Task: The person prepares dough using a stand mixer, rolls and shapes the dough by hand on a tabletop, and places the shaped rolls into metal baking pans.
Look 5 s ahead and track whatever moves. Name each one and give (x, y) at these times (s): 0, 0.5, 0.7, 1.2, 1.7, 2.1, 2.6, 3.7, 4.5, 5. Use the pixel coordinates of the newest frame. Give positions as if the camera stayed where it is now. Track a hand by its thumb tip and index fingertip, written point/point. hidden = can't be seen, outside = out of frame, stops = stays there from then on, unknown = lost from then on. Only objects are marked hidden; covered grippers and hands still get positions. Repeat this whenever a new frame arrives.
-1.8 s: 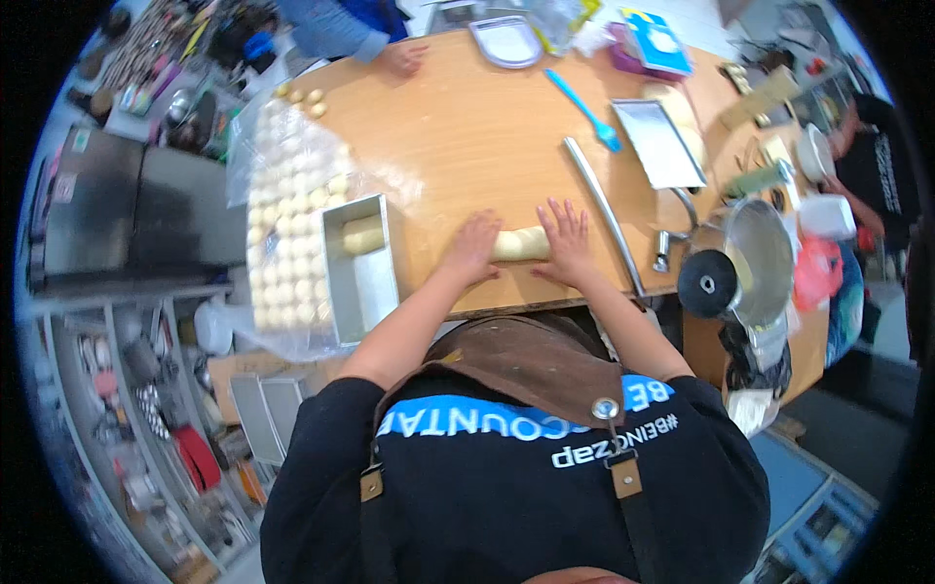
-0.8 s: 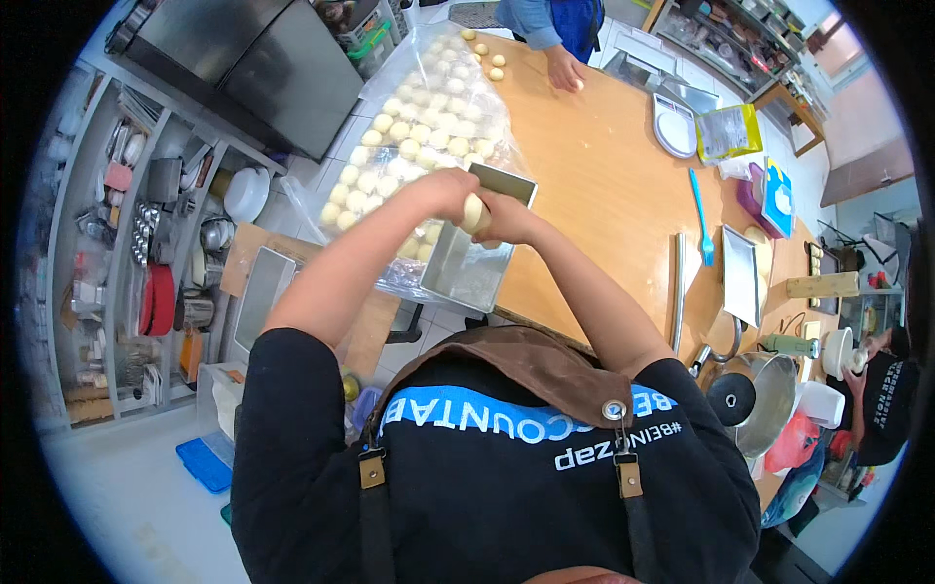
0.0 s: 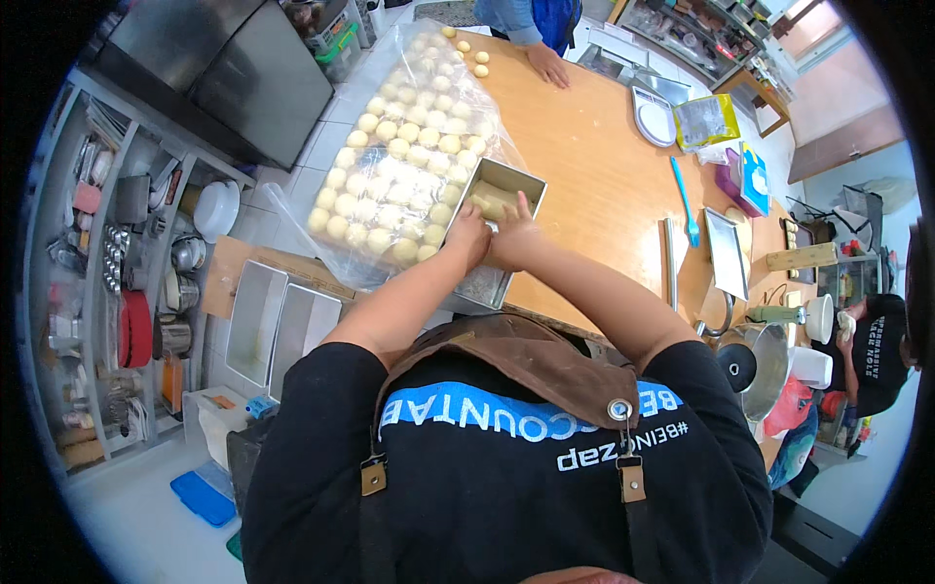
rolled dough log: (477, 224) (473, 231) (469, 233) (470, 228) hidden hidden hidden hidden (489, 253) (489, 253)
white plastic dough scraper: hidden hidden hidden hidden hidden hidden (747, 337) (783, 282) (563, 212) (477, 216)
steel mixer bowl with dough: (757, 371) (757, 371) (757, 371) (757, 371) (757, 371) (756, 372) (727, 401) (753, 367) (766, 338) (766, 338)
left hand: (482, 244)/(476, 235) (506, 263)/(517, 235) (504, 262)/(516, 236) (499, 260)/(513, 237) (482, 262)/(494, 246) (593, 194)/(597, 185) (735, 315)/(743, 314) (773, 265)/(771, 257) (527, 218)/(514, 213) (467, 231)/(452, 203)
right hand: (508, 257)/(503, 243) (531, 236)/(535, 218) (528, 236)/(532, 218) (527, 231)/(531, 213) (740, 322)/(749, 315) (748, 416)/(737, 419) (702, 449)/(708, 443) (741, 414)/(735, 411) (535, 247)/(532, 201) (501, 218)/(493, 199)

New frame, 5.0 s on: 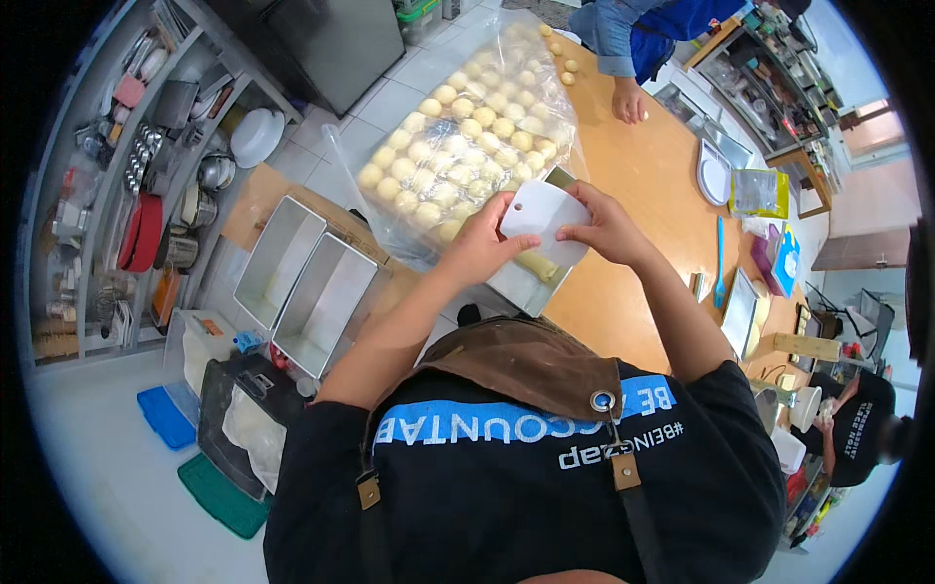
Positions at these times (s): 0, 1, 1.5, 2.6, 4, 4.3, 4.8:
rolled dough log: (536, 264) (536, 264) (536, 264) (534, 257) (525, 243) stops
white plastic dough scraper: (545, 222) (547, 214) (519, 237) (517, 238) (546, 260) (570, 268) (612, 245)
left hand: (531, 233)/(523, 201) (523, 216)/(518, 197) (504, 275)/(499, 263) (541, 253)/(511, 244) (539, 264)/(542, 245) (547, 270)/(558, 256) (542, 282)/(562, 254)
right hand: (565, 230)/(561, 209) (572, 223)/(575, 216) (544, 242)/(527, 244) (537, 239)/(516, 234) (564, 263)/(559, 267) (596, 260)/(577, 267) (643, 251)/(624, 241)

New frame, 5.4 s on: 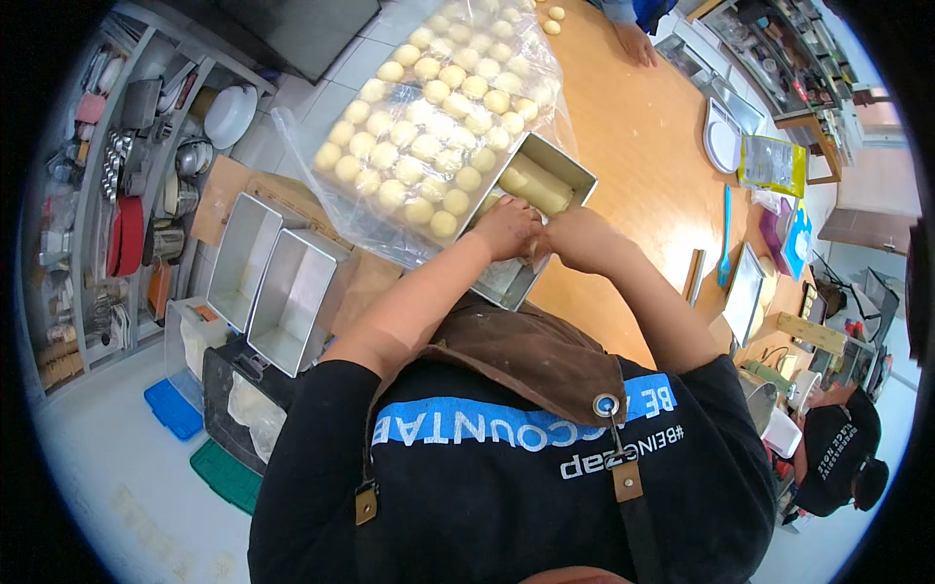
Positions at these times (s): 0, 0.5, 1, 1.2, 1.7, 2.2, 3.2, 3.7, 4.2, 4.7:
rolled dough log: (495, 213) (494, 213) (494, 216) (507, 227) (498, 219) (493, 216) (519, 232) (521, 233) (492, 220) (491, 220)
white plastic dough scraper: (538, 248) (586, 207) (588, 177) (588, 176) (580, 175) (576, 174) (568, 170) stops
left hand: (526, 249)/(534, 232) (528, 259)/(547, 222) (532, 246)/(550, 214) (519, 247)/(532, 229) (530, 253)/(530, 249) (531, 240)/(541, 225) (500, 228)/(504, 210) (507, 222)/(509, 209) (526, 258)/(530, 221) (524, 252)/(540, 219)
right hand: (563, 247)/(552, 254) (617, 224)/(596, 211) (600, 195)/(599, 183) (597, 195)/(597, 183) (588, 193)/(589, 181) (584, 191)/(584, 179) (573, 186)/(572, 171) stops

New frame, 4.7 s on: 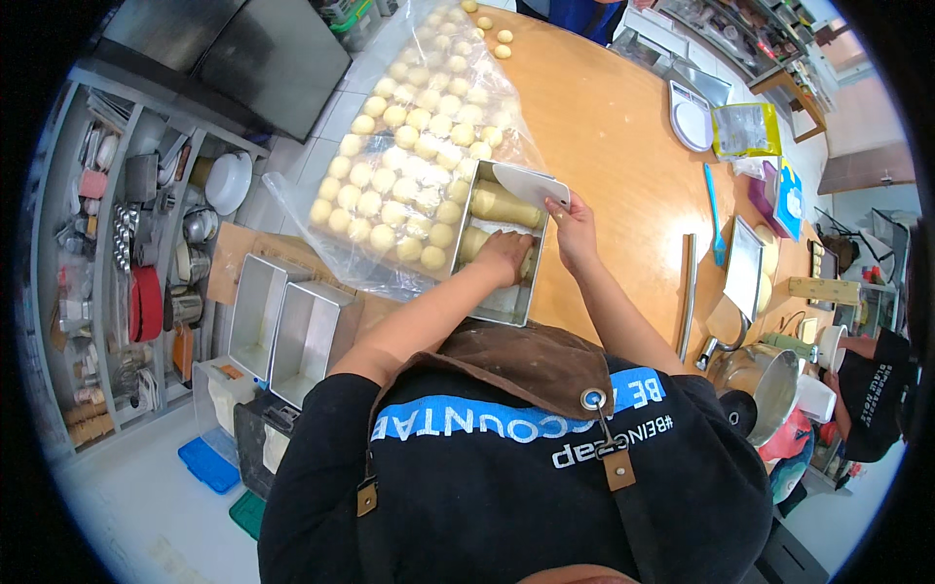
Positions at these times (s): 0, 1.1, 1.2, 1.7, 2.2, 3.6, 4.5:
rolled dough log: (482, 247) (509, 255) (509, 255) (515, 256) (480, 247) (498, 260) (498, 260)
white plastic dough scraper: (530, 185) (530, 187) (531, 188) (533, 186) (572, 178) (732, 347) (732, 347)
left hand: (517, 272)/(528, 237) (486, 248)/(488, 231) (488, 250)/(495, 226) (500, 259)/(509, 224) (515, 263)/(520, 253) (529, 241)/(527, 220) (704, 432)/(746, 389)
right hand: (546, 200)/(543, 187) (543, 204)/(539, 189) (543, 203)/(539, 188) (546, 201)/(543, 187) (582, 194)/(582, 182) (676, 355)/(675, 354) (732, 410)/(736, 397)

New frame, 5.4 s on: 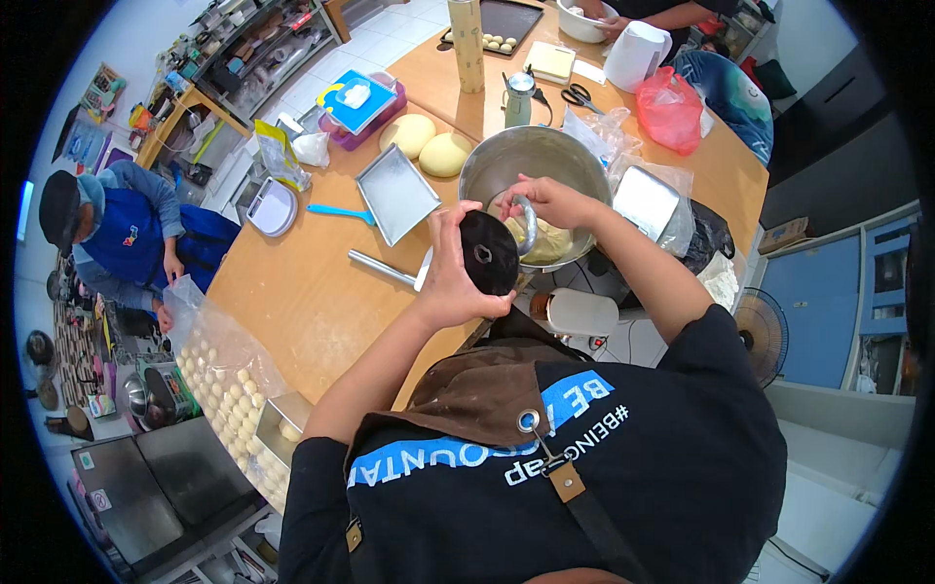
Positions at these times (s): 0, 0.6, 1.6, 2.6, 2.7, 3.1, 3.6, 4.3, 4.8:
spiral dough hook with black disc: (497, 245) (506, 266) (287, 311) (291, 499) (293, 505) (313, 510) (300, 444) (413, 299) (408, 296)
left hand: (507, 291)/(475, 206) (506, 311)/(487, 230) (291, 368)/(280, 279) (265, 488)/(300, 466) (268, 495)/(303, 473) (285, 512)/(338, 484) (271, 453)/(308, 396) (420, 367)/(361, 257) (394, 376)/(351, 247)
right hand: (517, 209)/(503, 213) (518, 221)/(517, 232) (506, 211)/(472, 158) (274, 475)/(263, 463) (277, 482)/(266, 470) (306, 464)/(295, 466) (477, 207)/(492, 227) (442, 235)/(421, 242) (459, 226)/(489, 252)

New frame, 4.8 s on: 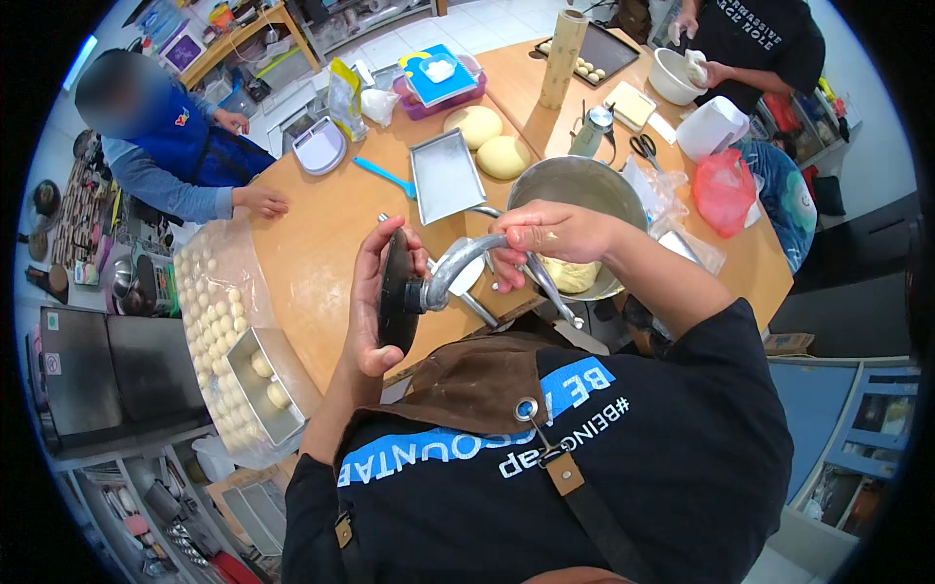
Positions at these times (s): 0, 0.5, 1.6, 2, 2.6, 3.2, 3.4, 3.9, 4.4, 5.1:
spiral dough hook with black disc: (441, 280) (435, 300) (411, 279) (327, 260) (398, 263) (389, 283) (385, 282) (381, 297) (387, 312) (297, 320)
left hand: (401, 351)/(396, 213) (400, 395)/(352, 237) (432, 339)/(347, 291) (272, 303)/(339, 239) (360, 266)/(450, 262) (333, 288)/(430, 273) (322, 294)/(413, 271) (305, 299)/(422, 264) (322, 305)/(431, 282) (284, 415)/(285, 285)
right hand: (510, 231)/(526, 265) (517, 243)/(526, 277) (541, 207)/(550, 209) (562, 248)/(539, 228) (434, 228)/(409, 202) (454, 253)/(446, 235) (461, 256)/(455, 245) (444, 261)/(395, 215) (444, 277)/(422, 267) (555, 219)/(548, 190)

